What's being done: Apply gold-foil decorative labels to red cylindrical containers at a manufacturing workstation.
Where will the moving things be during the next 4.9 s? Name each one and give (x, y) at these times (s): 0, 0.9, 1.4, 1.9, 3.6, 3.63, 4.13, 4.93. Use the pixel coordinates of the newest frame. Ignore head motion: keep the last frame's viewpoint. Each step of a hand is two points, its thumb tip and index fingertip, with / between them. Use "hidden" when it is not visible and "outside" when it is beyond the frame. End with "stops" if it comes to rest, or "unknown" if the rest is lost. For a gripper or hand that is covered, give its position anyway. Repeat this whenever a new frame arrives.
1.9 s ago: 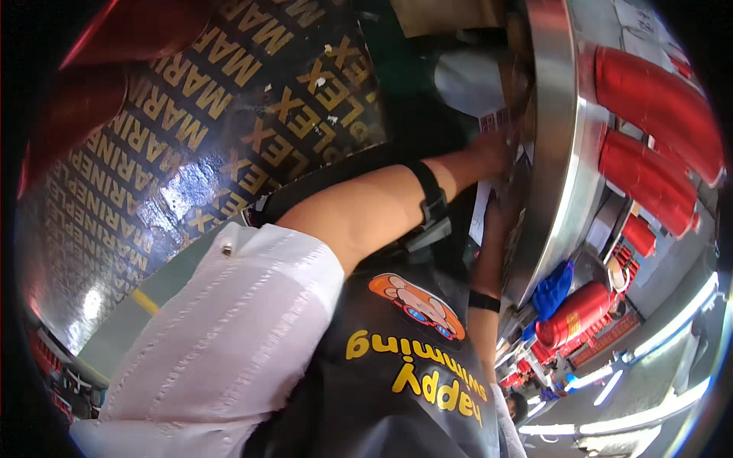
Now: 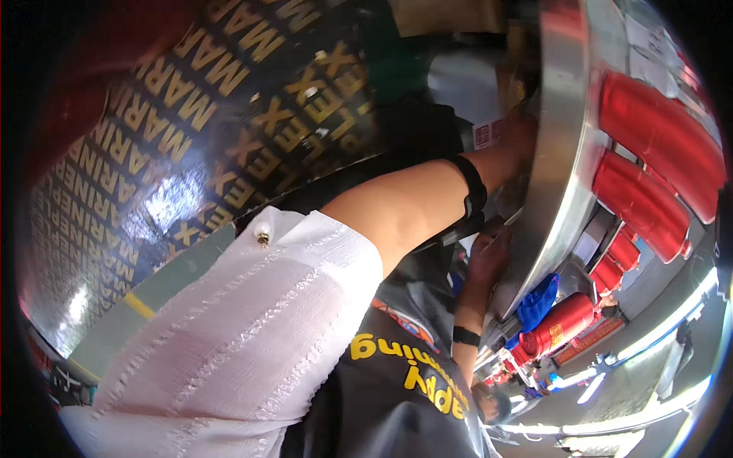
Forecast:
gold-striped decal sheet: hidden hidden hidden hidden (341, 176) (342, 176) (294, 182) (457, 195)
gold-striped decal sheet: hidden hidden hidden hidden (429, 246) (434, 252) (425, 208) (477, 210)
right hand: (492, 233)/(491, 227) (563, 214)/(564, 208) (559, 165)/(559, 157) (480, 55)/(470, 42) (454, 281)/(443, 259) (457, 286)/(447, 264) (436, 284)/(429, 266) (455, 281)/(449, 275)

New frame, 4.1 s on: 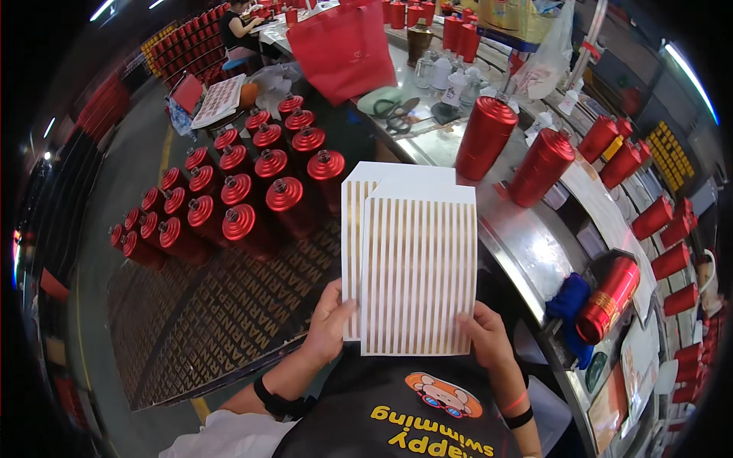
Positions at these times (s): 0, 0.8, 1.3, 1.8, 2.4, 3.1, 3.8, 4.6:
gold-striped decal sheet: (354, 246) (429, 254) (576, 254) (613, 305) (616, 307) (615, 309) (619, 332) (617, 358)
gold-striped decal sheet: (419, 266) (447, 256) (590, 276) (625, 330) (634, 389) (628, 397) (613, 386) (607, 365)
left hand: (352, 301)/(357, 283) (384, 301)/(395, 278) (490, 266)/(511, 248) (562, 305)/(569, 284) (575, 302)/(581, 274) (576, 300)/(581, 268) (596, 341)/(606, 314) (587, 350)/(600, 329)
right hand: (460, 316)/(452, 310) (480, 316)/(479, 319) (561, 353)/(563, 349) (593, 392)/(596, 385) (605, 429)/(608, 420) (599, 431)/(603, 424) (594, 430)/(599, 421) (584, 420)/(589, 412)

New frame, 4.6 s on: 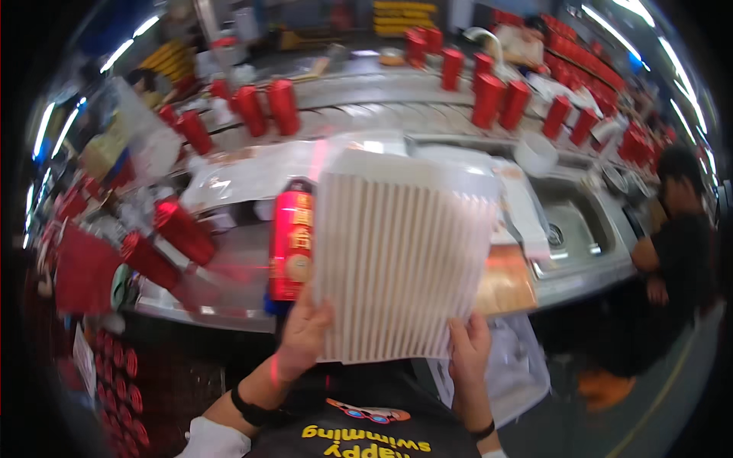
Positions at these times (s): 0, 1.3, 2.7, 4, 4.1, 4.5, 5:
gold-striped decal sheet: (392, 258) (88, 263) (126, 285) stops
gold-striped decal sheet: (415, 258) (557, 206) hidden hidden hidden hidden hidden
dark green scraper: (390, 286) (390, 286) (386, 271) (297, 316) (303, 293) (328, 278) (330, 283)
left hand: (329, 304)/(330, 270) (82, 292)/(76, 282) (228, 296)/(211, 248) (299, 306)/(275, 258) (300, 305)/(275, 258) (302, 307)/(273, 259) (299, 310)/(267, 257)
right hand: (457, 319)/(458, 304) (577, 223)/(578, 219) (386, 293)/(386, 265) (336, 324)/(309, 305) (338, 316)/(313, 298) (343, 271)/(349, 264) (343, 274)/(347, 267)

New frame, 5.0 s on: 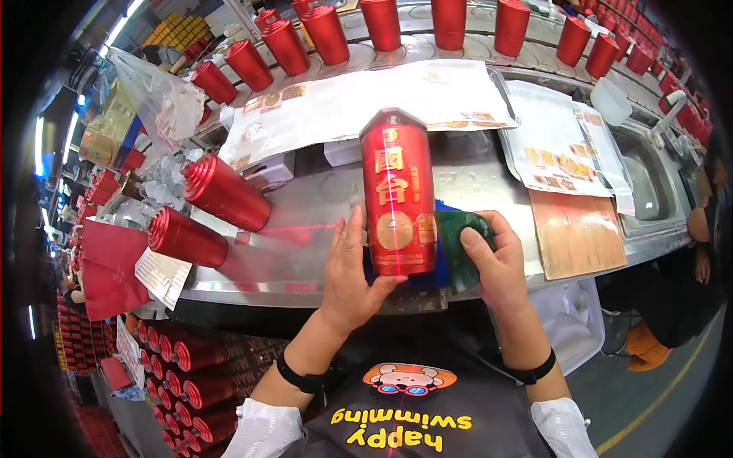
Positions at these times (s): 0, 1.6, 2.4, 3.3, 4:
dark green scraper: (460, 245) (461, 247) (426, 246) (464, 230) (482, 238)
left hand: (406, 278)/(356, 212) (402, 273)/(397, 234) (405, 272)/(378, 219) (397, 270)/(357, 220) (415, 272)/(415, 219)
right hand: (464, 230)/(463, 220) (463, 232)/(460, 225) (443, 252)/(441, 233) (464, 222)/(466, 213) (465, 239)/(468, 231)

